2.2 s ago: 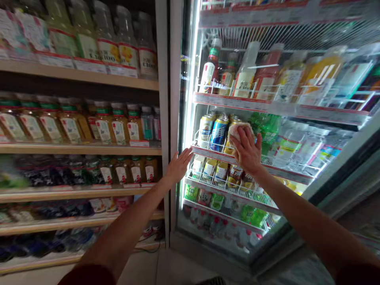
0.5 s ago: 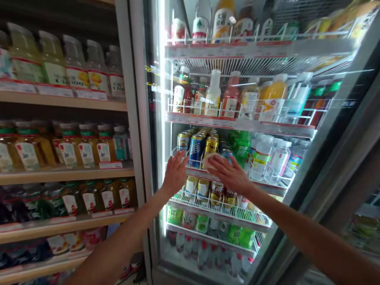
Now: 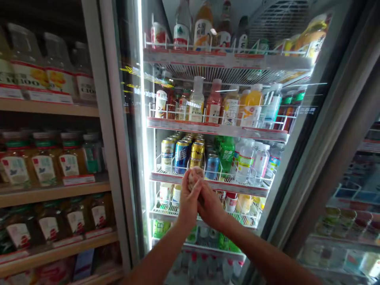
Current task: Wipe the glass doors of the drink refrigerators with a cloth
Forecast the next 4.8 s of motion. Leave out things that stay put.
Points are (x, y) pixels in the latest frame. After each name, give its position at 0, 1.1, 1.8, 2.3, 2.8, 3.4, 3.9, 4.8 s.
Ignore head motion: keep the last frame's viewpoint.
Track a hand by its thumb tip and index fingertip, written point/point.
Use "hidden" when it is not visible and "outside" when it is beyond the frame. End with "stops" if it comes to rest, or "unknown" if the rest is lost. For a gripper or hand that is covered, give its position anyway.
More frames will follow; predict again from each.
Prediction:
off-white cleaning cloth: (195, 177) hidden (376, 213) hidden hidden hidden hidden hidden
black-framed glass refrigerator door: (211, 139) (227, 149) outside hidden hidden hidden hidden hidden
left hand: (199, 181)/(193, 170) (318, 208)/(303, 200) unknown

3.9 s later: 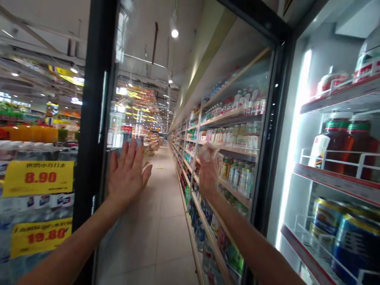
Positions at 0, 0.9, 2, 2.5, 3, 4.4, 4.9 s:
off-white cleaning cloth: (210, 137) (196, 170) (242, 173) (220, 174) (196, 195) (141, 228) (203, 193)
black-framed glass refrigerator door: (187, 166) (191, 176) (196, 167) (195, 170) (189, 170) (190, 185) (193, 179)
left hand: (151, 165)/(142, 144) (151, 176)/(144, 156) (141, 202)/(136, 186) (141, 203)/(136, 187) (143, 203)/(137, 187) (108, 260)/(110, 240) (139, 239)/(139, 223)

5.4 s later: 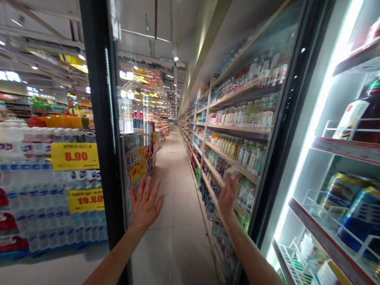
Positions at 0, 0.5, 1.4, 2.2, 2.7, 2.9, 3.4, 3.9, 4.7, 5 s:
off-white cleaning cloth: (232, 175) (215, 175) (256, 134) (243, 107) (251, 82) (195, 100) (179, 101) (164, 78) (183, 77) (200, 120)
black-framed glass refrigerator door: (196, 146) (194, 145) (195, 144) (202, 142) (202, 143) (200, 145) (207, 140) (207, 137) (208, 135) (205, 135)
left hand: (161, 194)/(159, 182) (162, 194)/(160, 182) (165, 166)/(162, 150) (161, 140)/(156, 120) (160, 139)/(154, 120) (159, 139)/(152, 119) (185, 110)/(183, 96) (174, 104)/(181, 86) (192, 110)/(200, 98) (190, 130)/(202, 122)
right hand: (228, 187)/(228, 175) (226, 181)/(221, 171) (244, 144)/(243, 131) (239, 123)/(236, 111) (234, 104)/(229, 91) (206, 115)/(199, 99) (212, 121)/(219, 103) (215, 127)/(220, 110) (223, 129)/(230, 113) (223, 129)/(229, 113)

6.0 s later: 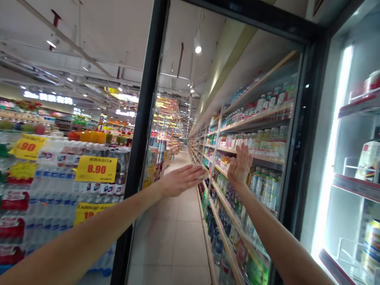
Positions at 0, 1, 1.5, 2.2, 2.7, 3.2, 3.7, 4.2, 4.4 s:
off-white cleaning cloth: (202, 172) (220, 163) (245, 159) (245, 190) (208, 155) (186, 191) (194, 202) (173, 169) (193, 196)
black-framed glass refrigerator door: (214, 166) (212, 167) (210, 167) (206, 168) (212, 169) (220, 171) stops
left hand: (188, 167)/(201, 162) (209, 169)/(220, 163) (238, 166)/(247, 160) (240, 186)/(249, 183) (202, 187)/(217, 181) (174, 191)/(186, 185) (179, 207)/(193, 199) (171, 194)/(181, 185) (181, 201)/(193, 195)
right hand: (234, 159)/(237, 145) (245, 165)/(254, 152) (253, 171)/(263, 157) (268, 172)/(273, 162) (267, 172)/(272, 162) (265, 172)/(272, 163) (225, 173)/(230, 159) stops

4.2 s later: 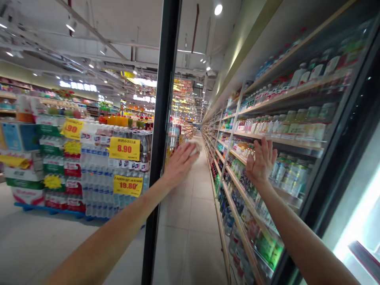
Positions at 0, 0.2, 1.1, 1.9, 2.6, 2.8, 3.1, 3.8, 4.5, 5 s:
off-white cleaning cloth: (194, 149) (215, 176) (213, 138) (215, 124) (202, 111) (219, 151) (219, 127) (226, 112) (216, 117) (220, 163)
black-framed glass refrigerator door: (243, 154) (243, 156) (243, 155) (244, 153) (246, 152) (247, 151) (249, 149) (246, 145) (239, 149) (241, 151)
left hand: (193, 172)/(203, 164) (202, 179)/(214, 174) (210, 164)/(221, 156) (213, 151)/(223, 144) (201, 136)/(212, 128) (205, 147)/(217, 142) (209, 138)/(220, 130) (222, 133)/(231, 125) (214, 145)/(224, 136) (209, 161)/(221, 155)

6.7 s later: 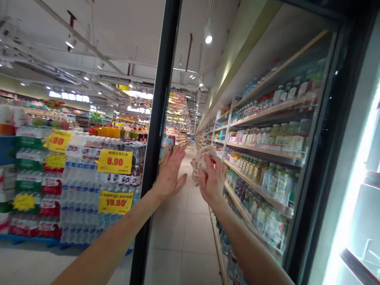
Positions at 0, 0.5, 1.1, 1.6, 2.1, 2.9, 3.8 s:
off-white cleaning cloth: (204, 162) (262, 169) (221, 193) (252, 192) (294, 204) (244, 198) (292, 162)
black-framed glass refrigerator door: (235, 162) (231, 163) (223, 161) (224, 164) (224, 158) (226, 164) (228, 164)
left hand: (191, 174)/(191, 153) (192, 175)/(191, 158) (205, 188)/(211, 176) (204, 187)/(211, 175) (205, 186)/(211, 174) (192, 197)/(196, 185) (202, 170)/(202, 155)
right hand: (200, 169)/(203, 155) (242, 176)/(249, 165) (233, 202)/(229, 190) (247, 204)/(248, 192) (270, 207)/(280, 198) (237, 209)/(238, 196) (274, 168)/(283, 156)

